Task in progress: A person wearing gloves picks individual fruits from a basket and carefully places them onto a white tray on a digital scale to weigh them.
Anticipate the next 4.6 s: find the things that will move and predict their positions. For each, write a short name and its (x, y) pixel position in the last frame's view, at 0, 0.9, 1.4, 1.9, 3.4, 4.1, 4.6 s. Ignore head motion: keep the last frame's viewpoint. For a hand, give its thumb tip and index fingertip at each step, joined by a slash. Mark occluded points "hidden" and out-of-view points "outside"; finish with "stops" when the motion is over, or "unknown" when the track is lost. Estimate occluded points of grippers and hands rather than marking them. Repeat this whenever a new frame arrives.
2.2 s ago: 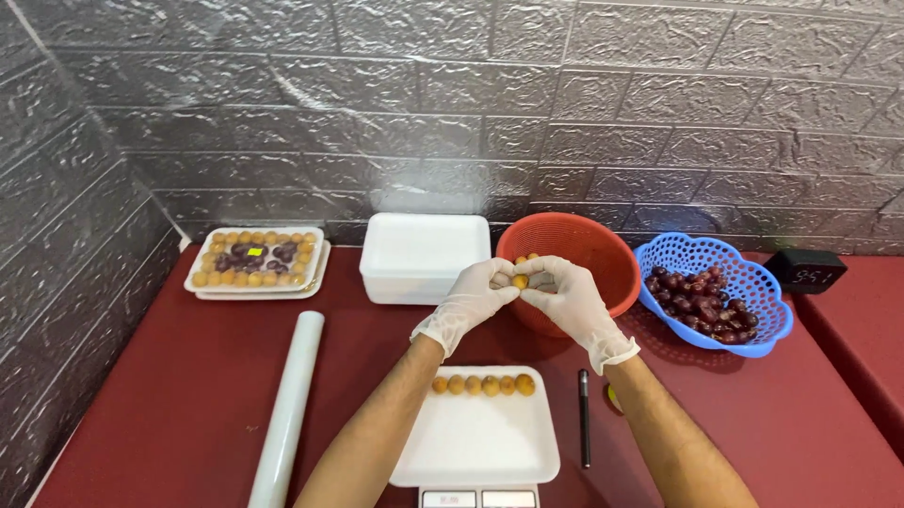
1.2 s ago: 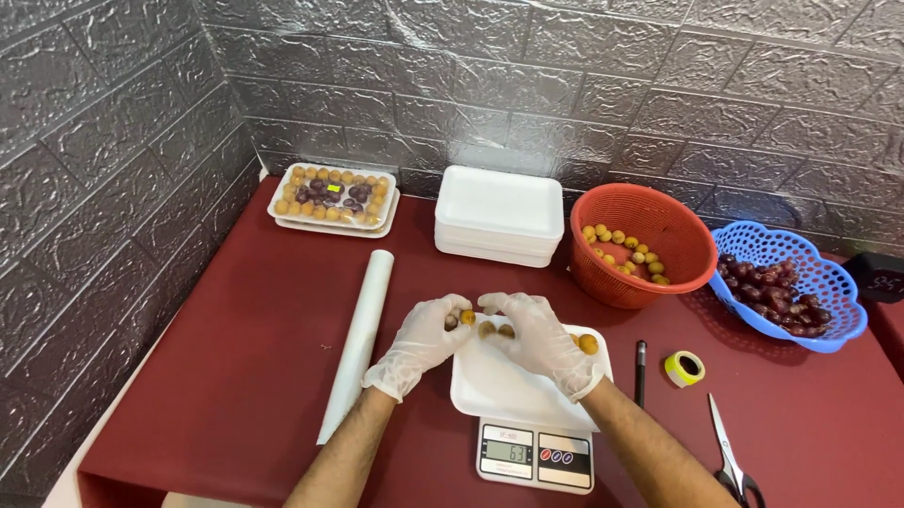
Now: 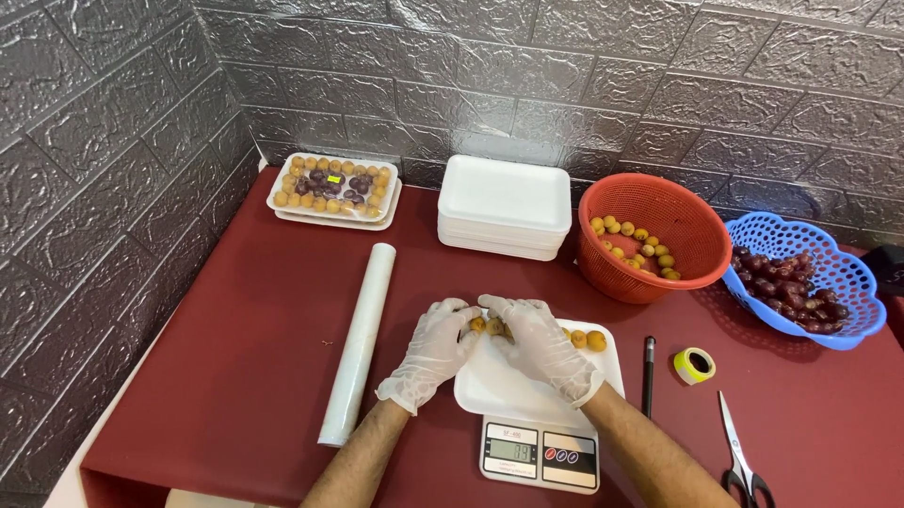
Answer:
left hand: (475, 337)/(480, 316) (491, 297)/(492, 270) (610, 240)/(614, 230) (641, 229)/(641, 232) (631, 233)/(634, 228) (629, 234)/(621, 233) (640, 232)/(634, 235)
right hand: (496, 341)/(482, 305) (578, 292)/(569, 266) (682, 249)/(676, 232) (661, 238)/(654, 227) (629, 258)/(627, 234) (641, 247)/(633, 244) (634, 246)/(629, 242)

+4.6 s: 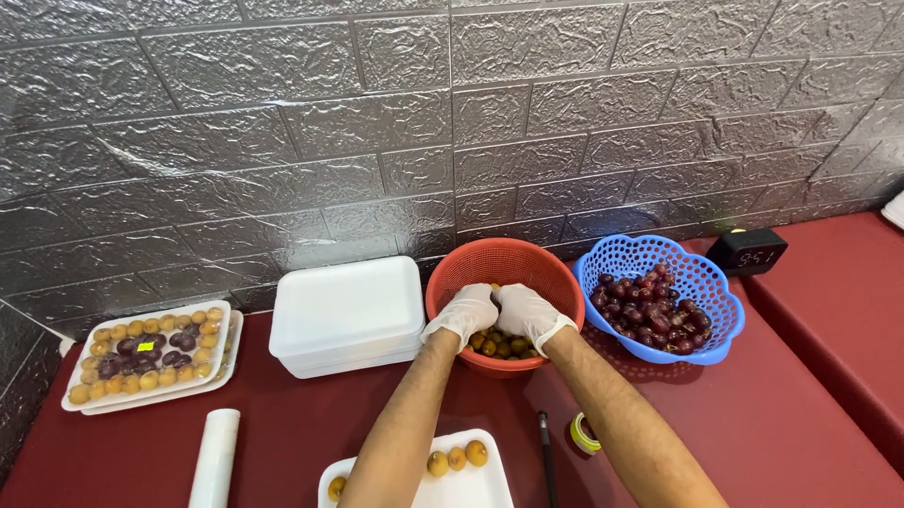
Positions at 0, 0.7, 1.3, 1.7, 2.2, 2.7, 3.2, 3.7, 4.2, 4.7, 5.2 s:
small round yellow fruit: hidden hidden (494, 292) (492, 281) (501, 296) (496, 380) (489, 461) (486, 477) stops
left hand: (494, 306)/(495, 305) (487, 306)/(495, 297) (478, 299)/(493, 285) (491, 288)/(492, 268) (491, 307)/(496, 282) (491, 397)/(494, 363) (485, 478)/(484, 452) (478, 497)/(477, 474) (477, 497)/(473, 483) (476, 497)/(469, 487) (454, 419)/(452, 418)
right hand: (496, 319)/(494, 311) (495, 315)/(489, 302) (495, 307)/(486, 284) (497, 298)/(492, 273) (505, 319)/(502, 289) (502, 406)/(493, 374) (490, 496)/(483, 464) outside/(482, 483) outside/(490, 472) outside/(490, 468) (537, 412)/(529, 394)

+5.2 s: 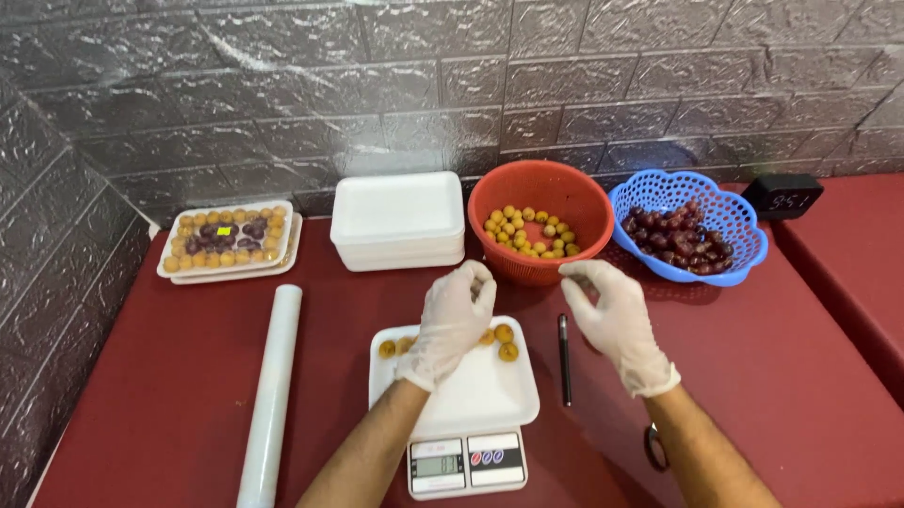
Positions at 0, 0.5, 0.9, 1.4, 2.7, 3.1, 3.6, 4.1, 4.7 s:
small round yellow fruit: hidden hidden hidden hidden (527, 201) (530, 194) (526, 211) (522, 263) (512, 343)
left hand: (492, 284)/(490, 286) (517, 207)/(518, 212) (521, 213)/(517, 216) (519, 208)/(519, 216) (515, 209)/(524, 201) (521, 200)/(526, 194) (522, 222)/(523, 209) (516, 274)/(517, 255) (510, 351)/(513, 333)
right hand: (564, 286)/(559, 270) (539, 224)/(533, 216) (519, 226)/(522, 225) (526, 226)/(525, 222) (528, 208)/(530, 193) (531, 203)/(531, 188) (531, 223)/(529, 204) (524, 275)/(525, 254) (516, 354)/(510, 331)

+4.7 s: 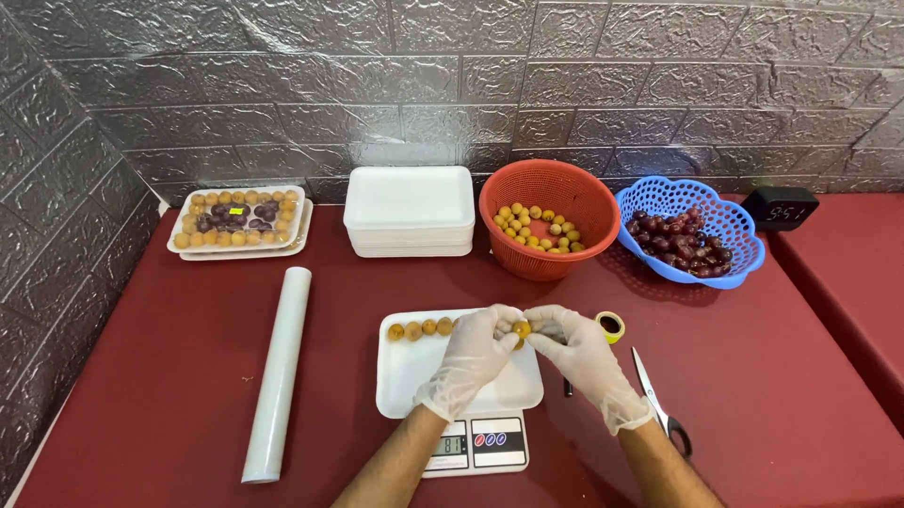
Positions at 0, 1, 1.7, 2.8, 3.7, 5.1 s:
small round yellow fruit: (521, 329) (518, 358) stops
left hand: (518, 337)/(521, 320) (512, 363)/(515, 354) (510, 362)/(507, 362) (505, 363)/(506, 361) (506, 365)/(505, 362) (530, 199)/(535, 203)
right hand: (526, 338)/(521, 316) (528, 366)/(522, 353) (523, 372)/(522, 353) (527, 370)/(523, 353) (525, 373)/(521, 353) (543, 217)/(538, 213)

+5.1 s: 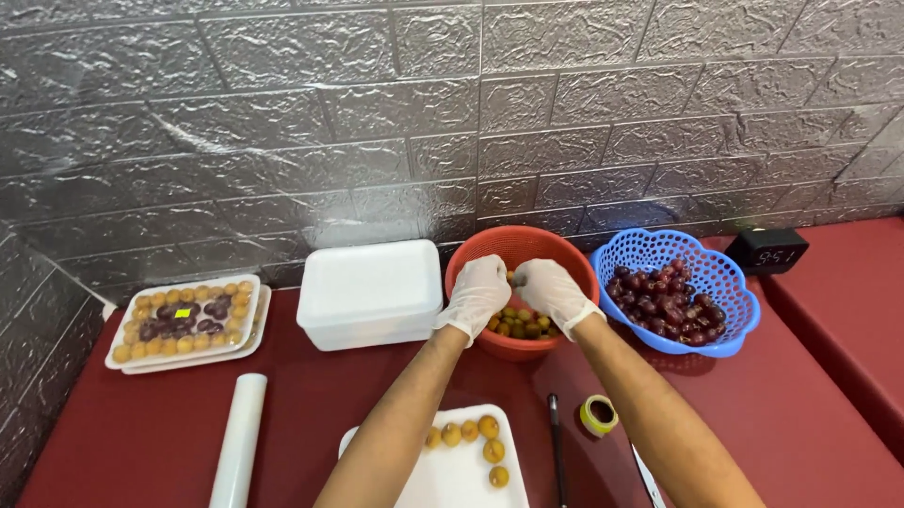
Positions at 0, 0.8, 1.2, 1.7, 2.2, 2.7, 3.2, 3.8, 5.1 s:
small round yellow fruit: hidden hidden hidden (506, 269) (508, 263) (515, 262) (516, 313) (505, 428) (502, 504)
left hand: (500, 275)/(506, 279) (507, 281)/(499, 283) (502, 274)/(495, 276) (500, 272)/(501, 267) (511, 270)/(511, 257) (513, 273)/(518, 256) (510, 319)/(517, 302) (497, 438)/(504, 413) outside/(497, 501)
right hand: (517, 291)/(512, 285) (503, 294)/(508, 291) (509, 283)/(502, 278) (511, 282)/(505, 268) (508, 277)/(510, 259) (517, 279)/(519, 261) (513, 333)/(513, 308) (509, 450)/(502, 419) outside/(503, 497)

